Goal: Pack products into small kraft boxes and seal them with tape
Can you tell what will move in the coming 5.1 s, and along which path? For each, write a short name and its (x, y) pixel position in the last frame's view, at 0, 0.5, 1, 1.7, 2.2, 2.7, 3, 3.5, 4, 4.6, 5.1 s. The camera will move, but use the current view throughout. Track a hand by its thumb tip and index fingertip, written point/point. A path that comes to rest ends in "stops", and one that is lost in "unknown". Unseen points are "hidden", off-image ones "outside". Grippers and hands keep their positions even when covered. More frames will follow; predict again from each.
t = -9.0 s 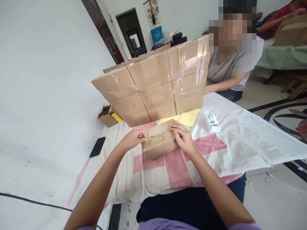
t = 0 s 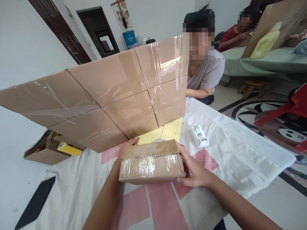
small taped kraft box: (152, 162) (161, 162) (169, 163) (166, 150) (151, 158) (149, 152) (149, 152) (149, 152) (149, 152) (151, 154) (135, 161)
small blue-edged white label: hidden hidden hidden (134, 146) (150, 155) (183, 175) (185, 167) (178, 179) (191, 157) (178, 158) (174, 171)

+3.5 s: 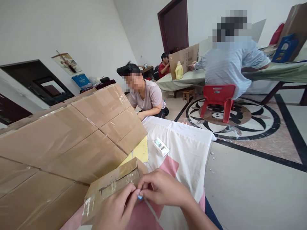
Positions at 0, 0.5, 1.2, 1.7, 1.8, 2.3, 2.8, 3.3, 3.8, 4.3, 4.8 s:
small taped kraft box: (115, 190) (115, 190) (118, 188) (105, 209) (104, 208) (107, 198) (107, 198) (106, 197) (107, 195) (107, 199) (107, 198)
small blue-edged white label: (140, 196) (152, 169) (143, 176) (143, 191) (143, 196) (139, 197) (135, 198) (132, 196) (132, 194) (130, 204) (130, 204)
left hand: (136, 190)/(132, 203) (122, 224)/outside (140, 193)/(126, 173) (142, 218)/(129, 203) (141, 222)/(127, 205) (131, 207)/(104, 209) unknown
right hand: (141, 196)/(138, 197) (153, 167)/(154, 170) (146, 173)/(146, 180) (138, 193)/(141, 202) (145, 184)/(144, 191) (149, 200)/(147, 208) (138, 193)/(134, 200) (134, 193)/(134, 198) (134, 192)/(129, 175) (134, 198)/(130, 185) (134, 198)/(130, 186)

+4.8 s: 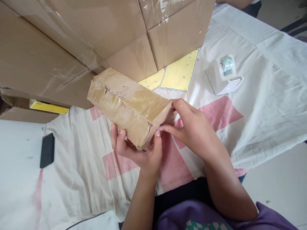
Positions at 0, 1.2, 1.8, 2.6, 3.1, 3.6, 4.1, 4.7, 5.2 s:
small taped kraft box: (130, 107) (131, 106) (130, 105) (130, 106) (130, 104) (130, 105) (131, 105) (131, 103) outside
small blue-edged white label: (160, 128) (161, 125) (159, 127) (160, 127) (160, 127) (161, 127) (161, 128) (157, 129) outside
left hand: (158, 132)/(126, 128) (159, 128)/(125, 126) (158, 128)/(125, 127) (159, 129)/(125, 126) (157, 130)/(126, 126) (159, 130)/(124, 126) (160, 134)/(123, 127) (162, 132)/(130, 121) unknown
right hand: (165, 124)/(164, 110) (167, 122)/(165, 104) (165, 124)/(164, 104) (173, 128)/(176, 101) unknown

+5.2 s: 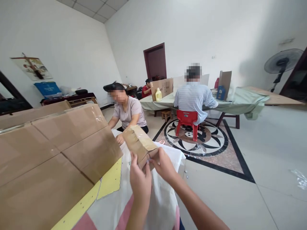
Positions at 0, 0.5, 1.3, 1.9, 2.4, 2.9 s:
small taped kraft box: (140, 146) (131, 137) (129, 137) (129, 137) (129, 137) hidden
small blue-edged white label: (148, 160) (136, 145) hidden hidden hidden hidden
left hand: (146, 163)/(136, 154) (134, 145)/(129, 143) (123, 151)/(126, 152) (97, 183)/(101, 182) outside unknown
right hand: (152, 160)/(154, 156) (139, 145)/(141, 140) (142, 143)/(144, 145) (142, 144)/(145, 146) (131, 152)/(136, 153) outside

